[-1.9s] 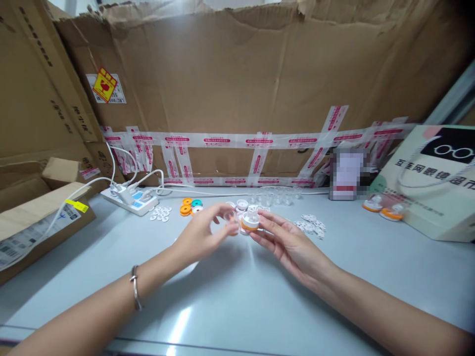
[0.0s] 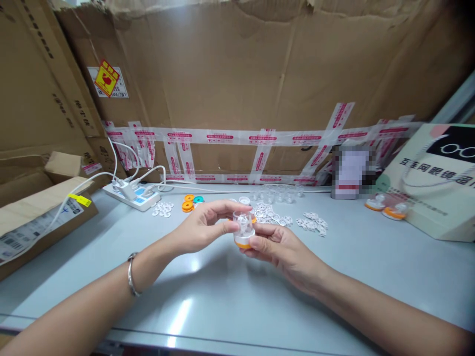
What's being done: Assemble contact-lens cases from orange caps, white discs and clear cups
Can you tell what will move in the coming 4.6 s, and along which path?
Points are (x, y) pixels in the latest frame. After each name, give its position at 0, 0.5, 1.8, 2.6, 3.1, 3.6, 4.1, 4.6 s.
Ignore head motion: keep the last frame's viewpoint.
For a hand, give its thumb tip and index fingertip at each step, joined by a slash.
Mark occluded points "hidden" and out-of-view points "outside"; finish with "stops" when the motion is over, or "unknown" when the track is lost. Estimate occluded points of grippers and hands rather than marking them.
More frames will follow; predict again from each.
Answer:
white and orange case base: (245, 240) (245, 233) (381, 214) (375, 210) stops
clear plastic cup: (244, 225) (245, 220) (386, 203) (379, 201) stops
left hand: (242, 228)/(250, 214) (236, 208)/(248, 201) (160, 204)/(159, 204) (229, 242)/(233, 249) (235, 233)/(238, 229) (183, 205)/(186, 204) (187, 205)/(187, 209) (186, 207)/(187, 211)
right hand: (246, 239)/(239, 237) (249, 232)/(241, 232) (375, 221)/(389, 220) (367, 214)/(386, 222) (365, 211)/(386, 220) unknown

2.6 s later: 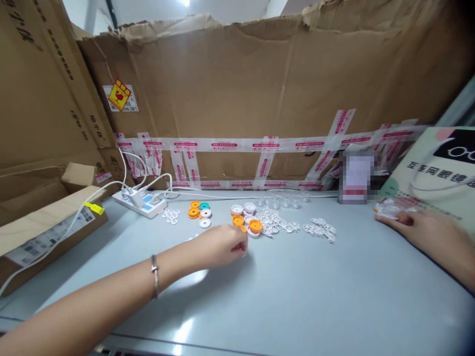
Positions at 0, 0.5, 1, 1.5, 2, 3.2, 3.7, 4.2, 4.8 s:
orange cap: (194, 213) (194, 213) (194, 213) (196, 212) (197, 212) (257, 253) (254, 249) (251, 249) (247, 248)
left hand: (237, 249)/(241, 256) (243, 240)/(246, 235) (191, 212)/(193, 211) (194, 212)/(194, 215) (193, 214)/(194, 217) (249, 247)/(249, 251) (222, 237)/(223, 238) (173, 226)/(173, 230) (168, 234)/(169, 238)

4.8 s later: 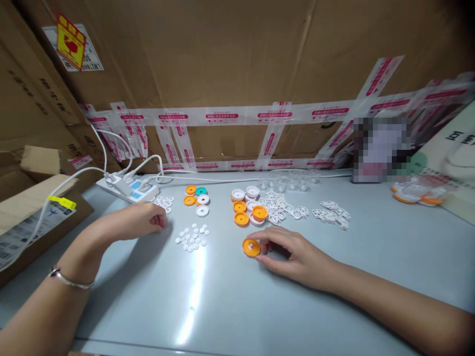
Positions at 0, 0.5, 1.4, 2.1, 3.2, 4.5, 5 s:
left hand: (158, 229)/(160, 232) (195, 222)/(194, 226) (250, 244)/(253, 247) (241, 249)/(254, 250) (244, 252)/(255, 250) (197, 219)/(199, 223) (196, 223)/(198, 228)

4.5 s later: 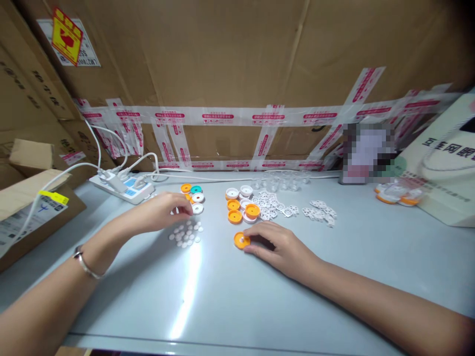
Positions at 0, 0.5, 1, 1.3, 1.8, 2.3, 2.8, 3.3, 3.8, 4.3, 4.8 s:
small white disc: hidden hidden hidden hidden hidden hidden hidden hidden (175, 229) (243, 244) (246, 246)
left hand: (191, 216)/(193, 219) (190, 220)/(192, 225) (191, 218)/(193, 222) (216, 229)/(218, 234) (234, 246)/(235, 249) (207, 224)/(210, 227) (176, 238)/(177, 236) (173, 235)/(176, 237) (168, 235)/(168, 238) (246, 243)/(237, 233) (253, 246)/(239, 235)
right hand: (247, 246)/(244, 243) (247, 246)/(244, 241) (246, 250)/(237, 237) (243, 251)/(237, 241) (243, 252)/(238, 243) (242, 253)/(239, 244) (241, 256)/(242, 239) (242, 257)/(243, 237) (243, 256)/(244, 237) (257, 249)/(244, 247) (261, 257)/(244, 253)

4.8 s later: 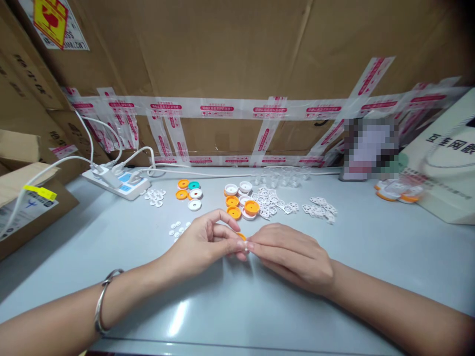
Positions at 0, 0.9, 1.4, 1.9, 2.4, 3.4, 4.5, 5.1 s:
round white housing: (231, 188) (231, 188) (231, 188) (231, 188) (231, 188) (232, 197) (232, 232) (239, 235)
left hand: (253, 245)/(238, 233) (226, 249)/(239, 250) (225, 247)/(239, 248) (226, 247)/(239, 246) (224, 234)/(233, 232) (232, 193)/(240, 184) (233, 238)/(240, 222) (237, 242)/(246, 230)
right hand: (262, 256)/(245, 253) (252, 245)/(243, 245) (252, 246)/(244, 247) (253, 248)/(243, 248) (248, 253)/(246, 237) (246, 254)/(240, 242) (245, 253)/(238, 240) (246, 253)/(239, 238)

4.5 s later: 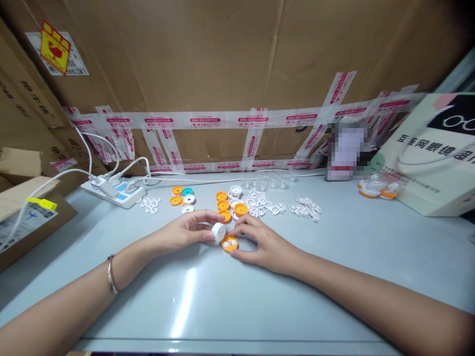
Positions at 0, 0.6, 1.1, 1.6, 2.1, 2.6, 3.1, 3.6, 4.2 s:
orange cap: (230, 243) (232, 243) (237, 231) (238, 226) (238, 227) (238, 230) stops
small white gear: (230, 242) (234, 236) (237, 231) (237, 226) hidden hidden hidden hidden hidden
small white disc: (226, 244) (230, 237) (233, 232) (234, 227) (235, 228) hidden hidden hidden hidden
small white disc: (234, 242) (235, 241) (240, 230) (241, 224) (240, 226) hidden hidden hidden hidden
round white housing: (218, 232) (225, 235) (223, 228) (223, 223) (226, 226) (229, 228) (229, 230) stops
left hand: (219, 238)/(227, 224) (223, 242)/(232, 231) (222, 232)/(228, 219) (223, 231)/(228, 217) (226, 234)/(230, 219) (227, 236)/(232, 221) stops
right hand: (233, 253)/(226, 241) (233, 252)/(227, 239) (236, 243)/(238, 225) (237, 237)/(233, 219) (238, 239)/(233, 220) (238, 242)/(231, 226) (237, 243)/(230, 228) stops

